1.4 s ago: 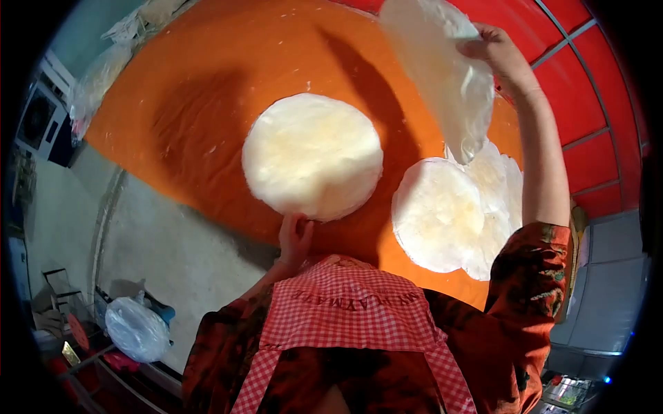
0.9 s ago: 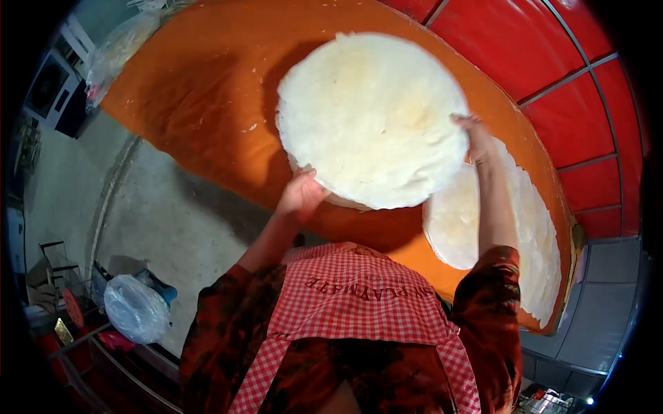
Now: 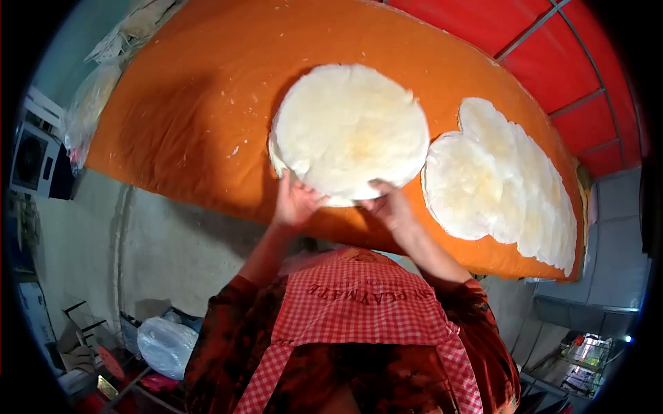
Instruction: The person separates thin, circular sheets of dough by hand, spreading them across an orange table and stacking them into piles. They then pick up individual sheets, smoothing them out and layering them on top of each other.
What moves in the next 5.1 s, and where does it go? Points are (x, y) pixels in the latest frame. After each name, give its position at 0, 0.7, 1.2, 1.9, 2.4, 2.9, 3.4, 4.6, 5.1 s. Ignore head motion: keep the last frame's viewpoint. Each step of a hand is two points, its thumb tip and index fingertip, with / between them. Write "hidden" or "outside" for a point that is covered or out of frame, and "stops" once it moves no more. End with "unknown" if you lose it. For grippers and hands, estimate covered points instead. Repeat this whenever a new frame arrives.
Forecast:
thin round dough sheet: (349, 132) (340, 143) stops
left hand: (285, 168)/(311, 163) (316, 181)/(315, 178) (294, 181)/(291, 181) (287, 167)/(273, 154) (284, 158)/(271, 143) (280, 151)/(270, 135) (341, 179)/(330, 150) (376, 119)/(372, 97) (376, 119)/(372, 98)
right hand: (377, 178)/(375, 172) (399, 168)/(392, 165) (389, 172)/(389, 176) (401, 173)/(410, 171) (390, 166)/(408, 160) (391, 160)/(407, 155) (389, 160)/(408, 149) (377, 87)/(377, 86) (363, 87)/(366, 87)

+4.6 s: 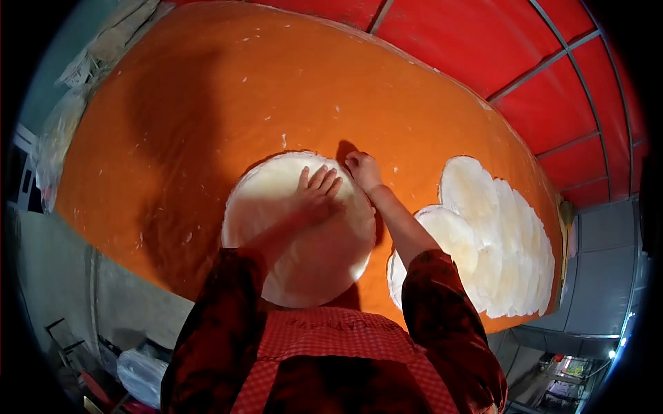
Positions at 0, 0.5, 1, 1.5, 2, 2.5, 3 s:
right hand: (348, 163)/(348, 160) (332, 157)/(336, 157) (322, 158)/(322, 156) (313, 154)/(313, 154) (309, 153)/(307, 151) (324, 136)/(323, 136) (336, 161)/(335, 161)

